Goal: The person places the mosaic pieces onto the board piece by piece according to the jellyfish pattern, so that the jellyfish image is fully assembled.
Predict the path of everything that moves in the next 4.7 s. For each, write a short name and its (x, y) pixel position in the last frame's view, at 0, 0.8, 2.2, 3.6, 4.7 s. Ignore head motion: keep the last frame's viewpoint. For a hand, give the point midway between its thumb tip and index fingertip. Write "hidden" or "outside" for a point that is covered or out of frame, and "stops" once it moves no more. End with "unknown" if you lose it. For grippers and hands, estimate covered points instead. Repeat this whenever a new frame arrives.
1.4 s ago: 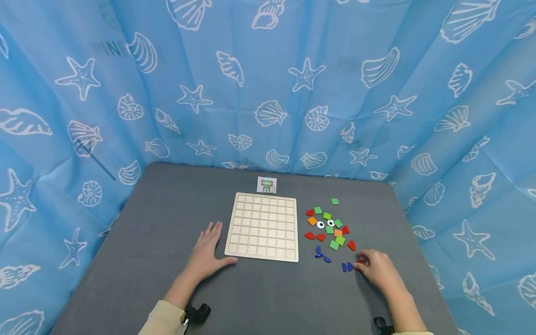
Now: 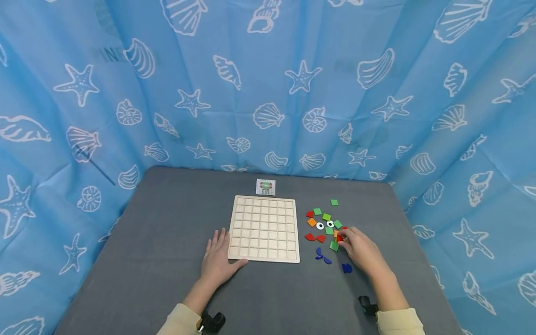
red quarter-circle tile: (340, 238) (309, 217) (281, 210) stops
right hand: (344, 240) (314, 219) (283, 211) (305, 209) (322, 210)

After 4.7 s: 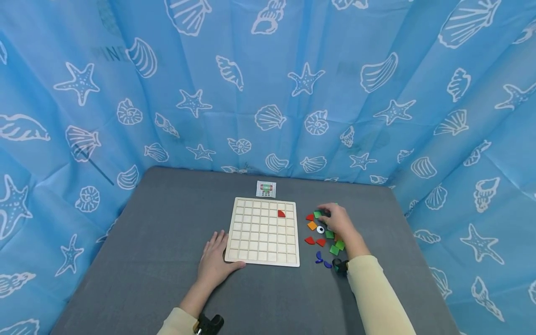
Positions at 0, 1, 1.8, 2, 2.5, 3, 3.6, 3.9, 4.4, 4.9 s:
green square tile: (317, 214) (306, 206) (279, 207) (275, 210) stops
right hand: (323, 213) (310, 207) (284, 208) (280, 210) (276, 214) (281, 210) (298, 211) (312, 213) (328, 219) (329, 220)

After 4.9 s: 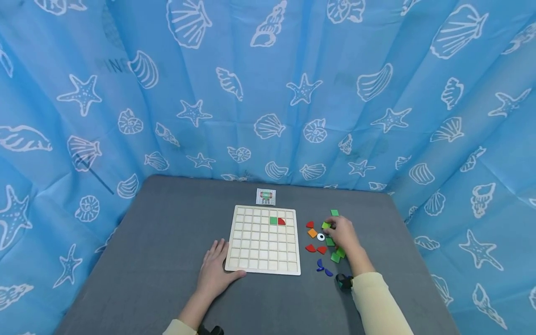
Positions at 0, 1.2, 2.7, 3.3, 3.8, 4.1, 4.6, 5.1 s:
lime green square tile: (326, 226) (281, 214) (267, 220) stops
right hand: (329, 226) (285, 215) (283, 214) (301, 212) (322, 211) (330, 211) (340, 212) (337, 215)

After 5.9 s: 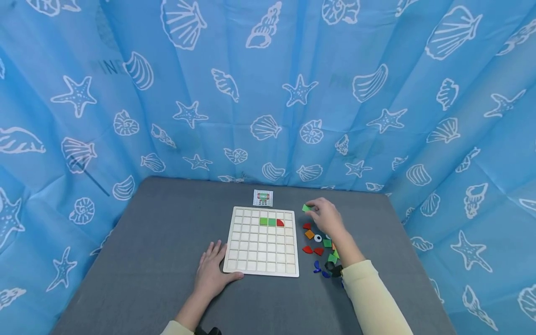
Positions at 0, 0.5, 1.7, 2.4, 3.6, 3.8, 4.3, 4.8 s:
green square tile: (307, 208) (288, 209) (255, 220) stops
red quarter-circle tile: (307, 226) (307, 226) (307, 226) (307, 226) (307, 225) (307, 225) (302, 217) (281, 216)
right hand: (311, 209) (292, 210) (259, 221) (266, 218) (313, 225) (312, 226) (307, 218) (285, 217)

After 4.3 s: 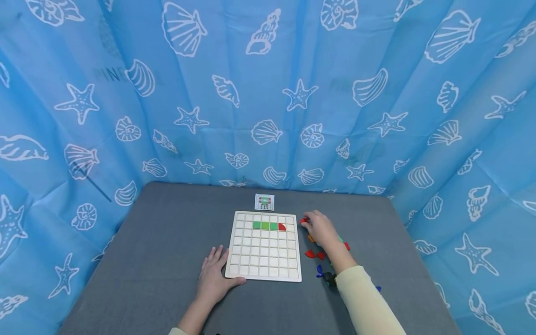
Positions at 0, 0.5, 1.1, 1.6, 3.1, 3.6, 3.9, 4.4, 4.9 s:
red quarter-circle tile: (304, 221) (283, 220) (256, 225) (248, 224) stops
orange square tile: (311, 238) (311, 238) (311, 238) (311, 238) (311, 238) (312, 237) (312, 237) (312, 236) (300, 231)
right hand: (308, 222) (287, 221) (260, 225) (251, 226) (281, 225) (311, 227) (318, 233) (317, 237) (304, 232)

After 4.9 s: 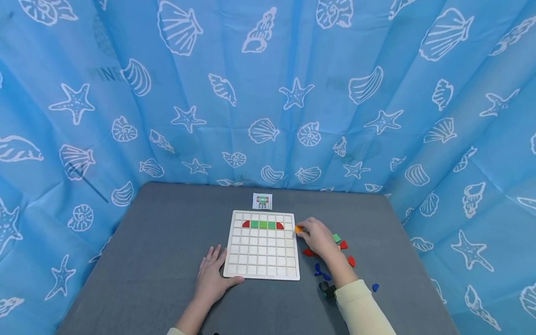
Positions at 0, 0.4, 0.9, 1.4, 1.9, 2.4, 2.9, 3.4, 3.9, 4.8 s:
orange square tile: (298, 230) (284, 233) stops
red quarter-circle tile: (307, 252) (307, 252) (307, 252) (307, 252) (307, 252) (307, 251) (308, 249) (308, 249) (291, 241) (281, 241)
right hand: (302, 231) (288, 233) (284, 235) (290, 235) (309, 240) (312, 252) (310, 254) (309, 253) (293, 244) (283, 243)

